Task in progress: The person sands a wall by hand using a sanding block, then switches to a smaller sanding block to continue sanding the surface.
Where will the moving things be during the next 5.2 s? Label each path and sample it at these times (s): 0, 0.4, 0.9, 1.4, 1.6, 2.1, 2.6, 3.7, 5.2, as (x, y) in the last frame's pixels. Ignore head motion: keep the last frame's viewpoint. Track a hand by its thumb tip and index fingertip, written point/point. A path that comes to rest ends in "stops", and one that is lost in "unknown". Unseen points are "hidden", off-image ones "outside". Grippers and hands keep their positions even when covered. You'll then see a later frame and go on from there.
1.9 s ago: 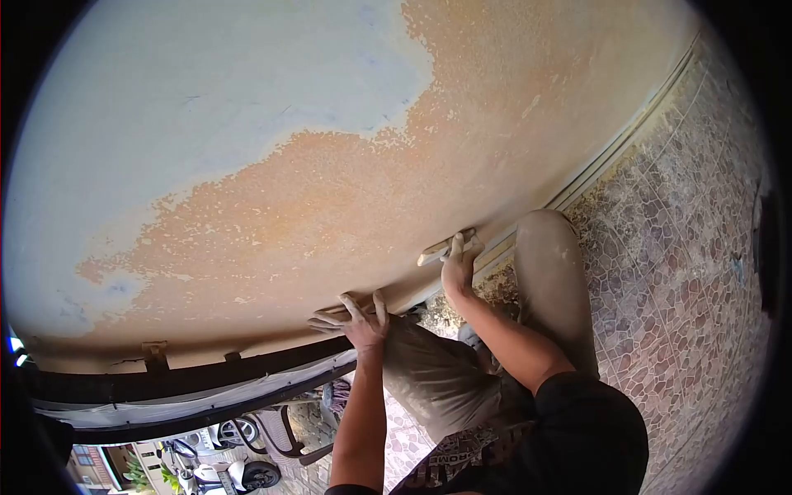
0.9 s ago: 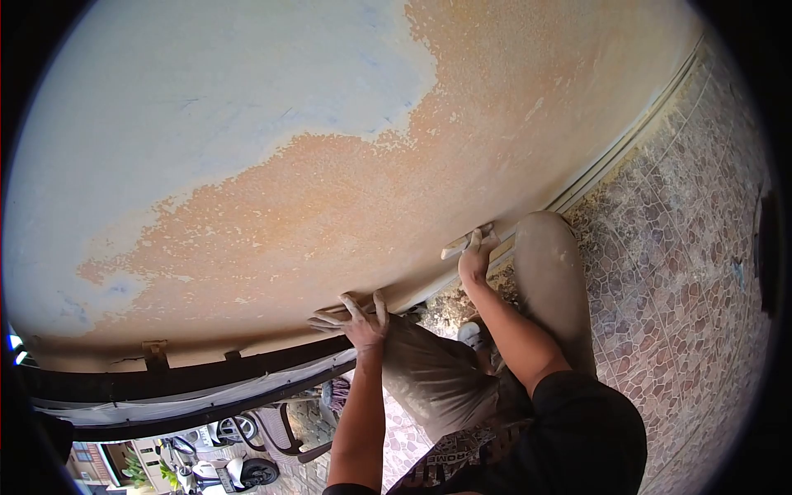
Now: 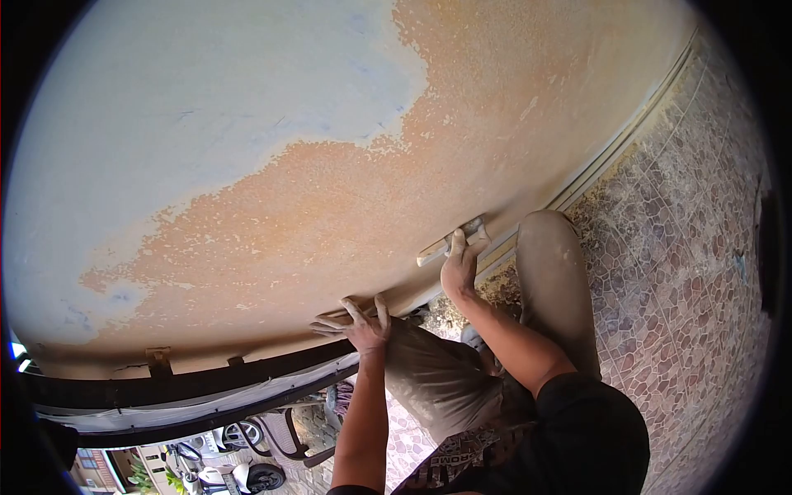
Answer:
sanding block with sandpaper: (449, 241) (447, 243) (474, 238) (465, 237) (475, 233) (465, 244) (448, 242) (466, 231) (438, 245)
right hand: (459, 233)/(476, 223) (456, 235)/(474, 223) (481, 227)/(494, 227) (472, 229)/(493, 221) (481, 225)/(502, 216) (470, 235)/(486, 232) (458, 237)/(476, 228) (468, 221)/(494, 212) (439, 246)/(468, 222)

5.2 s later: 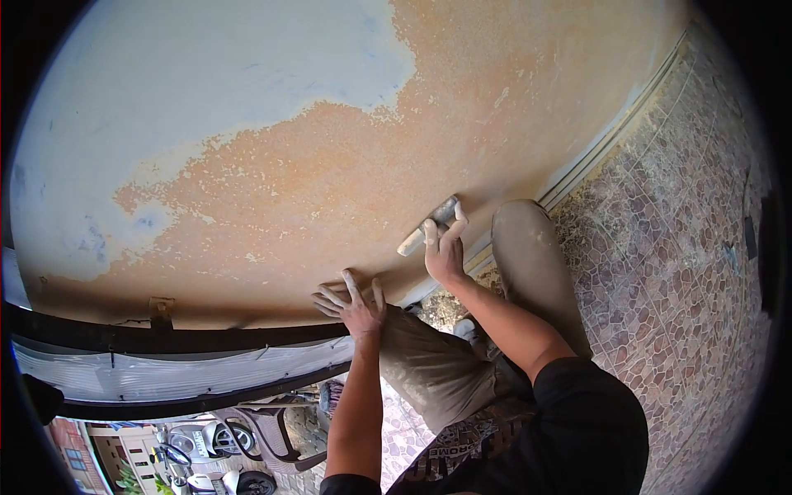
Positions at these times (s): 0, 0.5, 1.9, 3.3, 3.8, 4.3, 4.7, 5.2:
sanding block with sandpaper: (428, 225) (444, 222) (438, 222) (446, 230) (431, 222) (460, 232) (462, 238) (443, 226)
right hand: (429, 225)/(455, 205) (440, 222)/(469, 203) (445, 220)/(464, 214) (444, 224)/(471, 213) (432, 224)/(467, 204) (454, 226)/(478, 213) (462, 229)/(486, 225) (442, 223)/(466, 215)

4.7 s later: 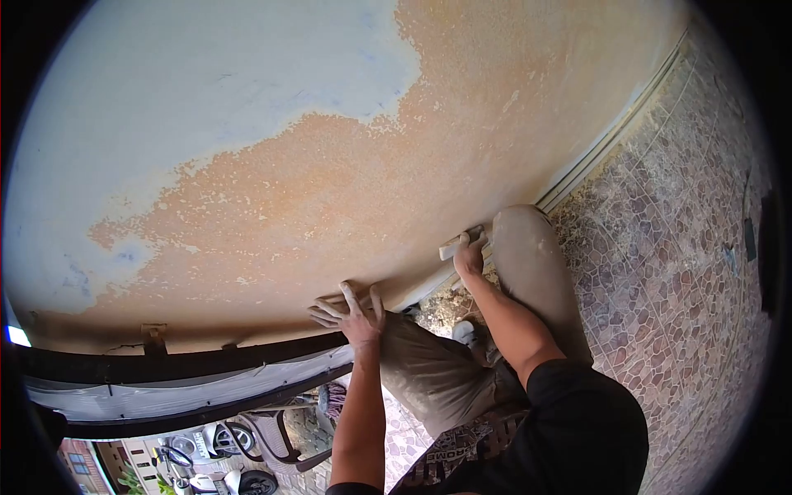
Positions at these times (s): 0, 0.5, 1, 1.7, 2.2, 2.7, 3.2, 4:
sanding block with sandpaper: (462, 243) (443, 233) (450, 212) (431, 235) (427, 227) (426, 209) (434, 196) (442, 193)
right hand: (462, 233)/(486, 229) (443, 230)/(467, 220) (449, 213)/(481, 192) (420, 248)/(442, 221) (415, 246)/(441, 219) (414, 231)/(445, 202) (421, 220)/(446, 190) (422, 224)/(443, 196)

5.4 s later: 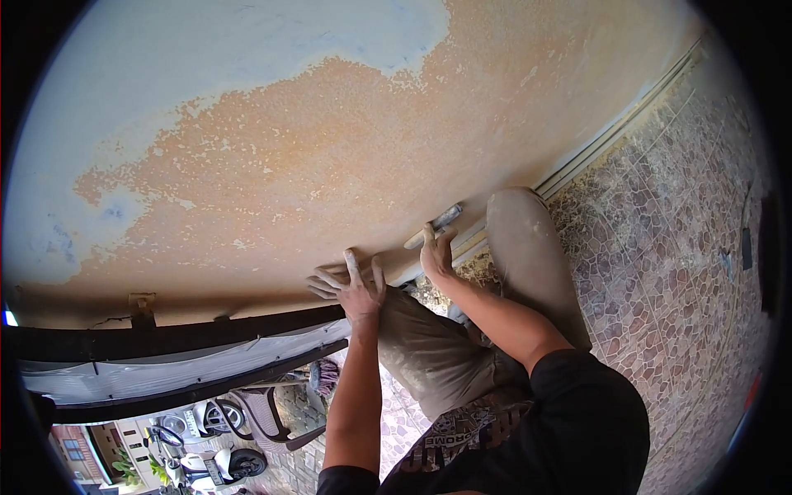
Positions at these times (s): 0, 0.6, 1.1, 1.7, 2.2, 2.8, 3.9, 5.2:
sanding block with sandpaper: (433, 225) (431, 235) (422, 228) (431, 232) (434, 234) (413, 227) (439, 230) (430, 226)
right hand: (426, 223)/(442, 223) (435, 223)/(440, 236) (423, 223)/(432, 229) (431, 227)/(442, 231) (434, 225)/(440, 235) (412, 223)/(423, 223) (439, 223)/(447, 230) (430, 218)/(438, 226)

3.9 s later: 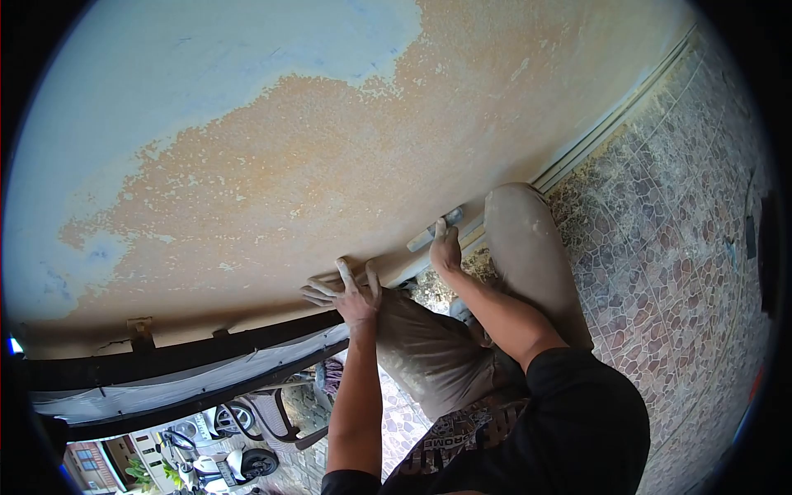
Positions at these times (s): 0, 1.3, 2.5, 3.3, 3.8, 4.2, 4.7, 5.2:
sanding block with sandpaper: (436, 229) (425, 227) (426, 230) (410, 237) (409, 232) (420, 229) (427, 225) (434, 239)
right hand: (435, 222)/(444, 229) (424, 219)/(433, 226) (430, 220)/(434, 229) (412, 232)/(420, 235) (411, 229)/(417, 227) (422, 223)/(429, 223) (428, 220)/(435, 222) (438, 229)/(438, 241)

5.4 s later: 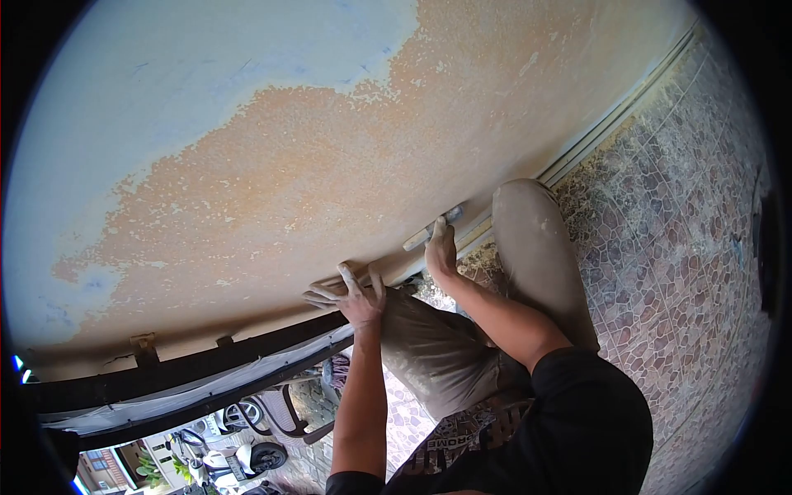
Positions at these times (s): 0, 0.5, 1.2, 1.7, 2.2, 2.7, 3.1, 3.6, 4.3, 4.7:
sanding block with sandpaper: (433, 228) (427, 228) (425, 235) (428, 227) (447, 228) (424, 245) (437, 238) (441, 230) (463, 188) (448, 194)
right hand: (439, 219)/(439, 226) (436, 219)/(434, 221) (437, 223)/(417, 241) (441, 216)/(432, 230) (454, 211)/(470, 206) (426, 238)/(429, 244) (442, 224)/(458, 221) (443, 221)/(447, 221) (469, 183)/(496, 170) (449, 192)/(476, 181)

